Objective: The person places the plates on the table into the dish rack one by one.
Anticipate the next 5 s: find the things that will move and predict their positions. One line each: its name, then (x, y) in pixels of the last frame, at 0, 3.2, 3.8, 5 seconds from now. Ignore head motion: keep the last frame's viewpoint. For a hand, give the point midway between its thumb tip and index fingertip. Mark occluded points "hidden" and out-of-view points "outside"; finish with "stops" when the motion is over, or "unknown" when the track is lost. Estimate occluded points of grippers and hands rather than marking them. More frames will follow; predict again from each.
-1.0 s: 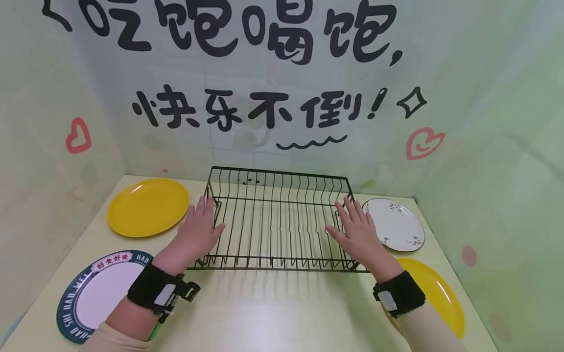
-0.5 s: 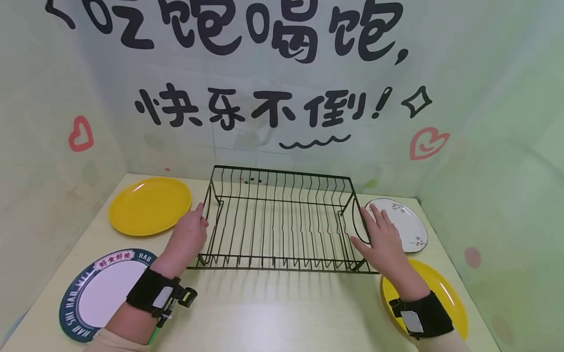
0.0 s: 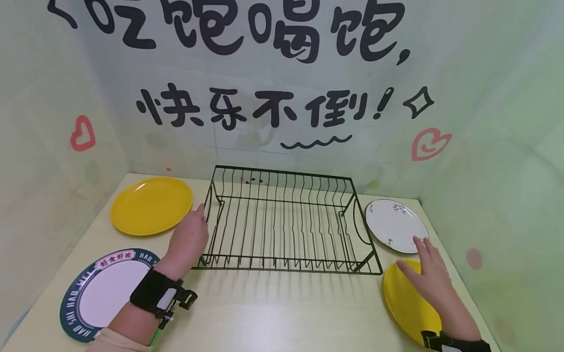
yellow plate: (423, 302) hidden (407, 217) (373, 198)

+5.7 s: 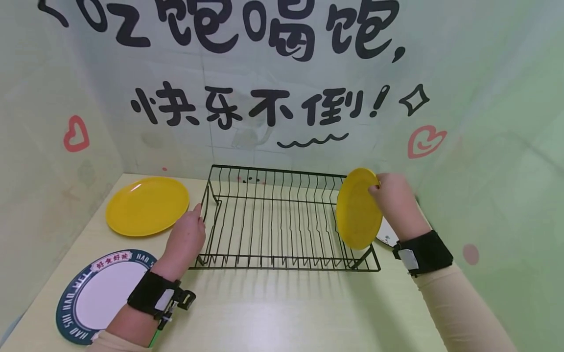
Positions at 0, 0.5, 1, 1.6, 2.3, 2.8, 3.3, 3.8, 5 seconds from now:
left hand: (200, 210) (201, 210) (201, 211) (201, 211) (202, 211) (201, 211) (201, 211) (203, 209) (156, 239)
right hand: (367, 190) (364, 193) (366, 194) (366, 188) (369, 224) (362, 240) stops

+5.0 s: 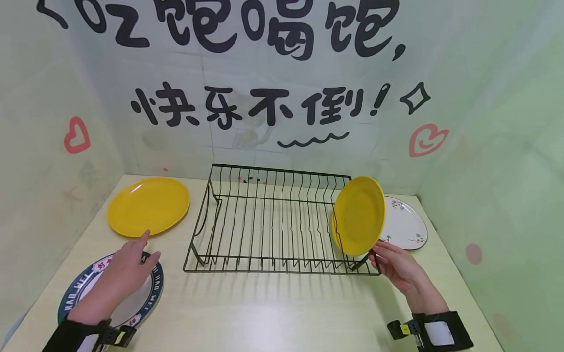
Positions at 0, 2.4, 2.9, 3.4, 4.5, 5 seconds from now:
white plate with teal lettered rim: (111, 296) hidden (130, 249) (159, 241) (240, 234) (264, 236)
right hand: (364, 242) (364, 241) (364, 240) (375, 234) (364, 219) (312, 216)

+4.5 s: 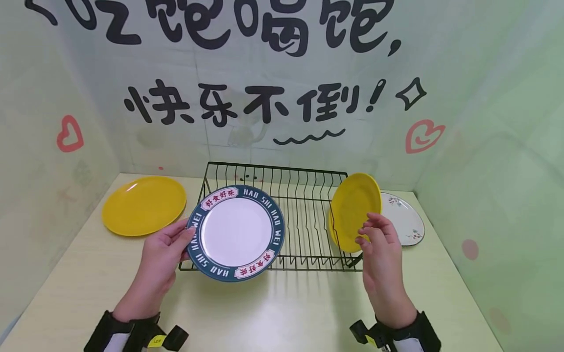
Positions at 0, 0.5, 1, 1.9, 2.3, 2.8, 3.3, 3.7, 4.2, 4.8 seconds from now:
white plate with teal lettered rim: (235, 233) (259, 235) (265, 234) (280, 234) (285, 234) (284, 238) (287, 235) (311, 212) (340, 196) (343, 194)
left hand: (192, 220) (217, 222) (221, 223) (209, 213) (183, 207) (190, 207) (197, 207) stops
right hand: (359, 217) (307, 214) (301, 217) (316, 221) (321, 220) (318, 223) (320, 219) (342, 201) (362, 185) (360, 180)

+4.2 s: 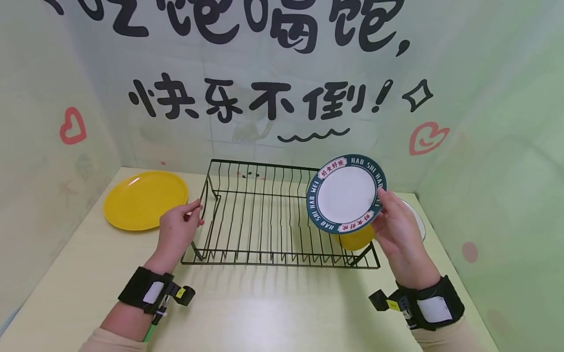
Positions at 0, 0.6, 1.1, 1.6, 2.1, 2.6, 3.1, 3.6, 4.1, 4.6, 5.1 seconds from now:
white plate with teal lettered rim: (346, 195) (349, 193) (340, 197) (333, 202) (327, 213) (323, 219) stops
right hand: (368, 184) (366, 179) (355, 181) (346, 184) (338, 195) (333, 201) (335, 202) (336, 203) (354, 198) (389, 217) (367, 232)

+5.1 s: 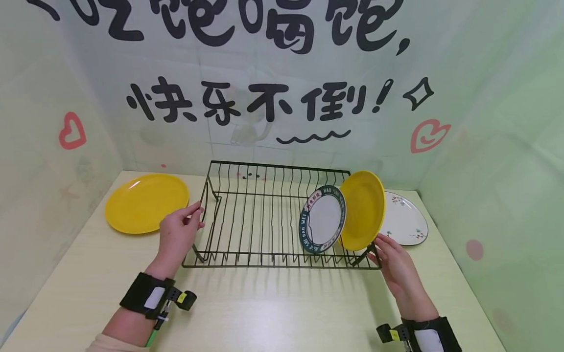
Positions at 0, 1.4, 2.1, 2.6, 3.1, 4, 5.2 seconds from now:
left hand: (202, 206) (185, 205) (121, 220) (118, 222) (127, 225) unknown

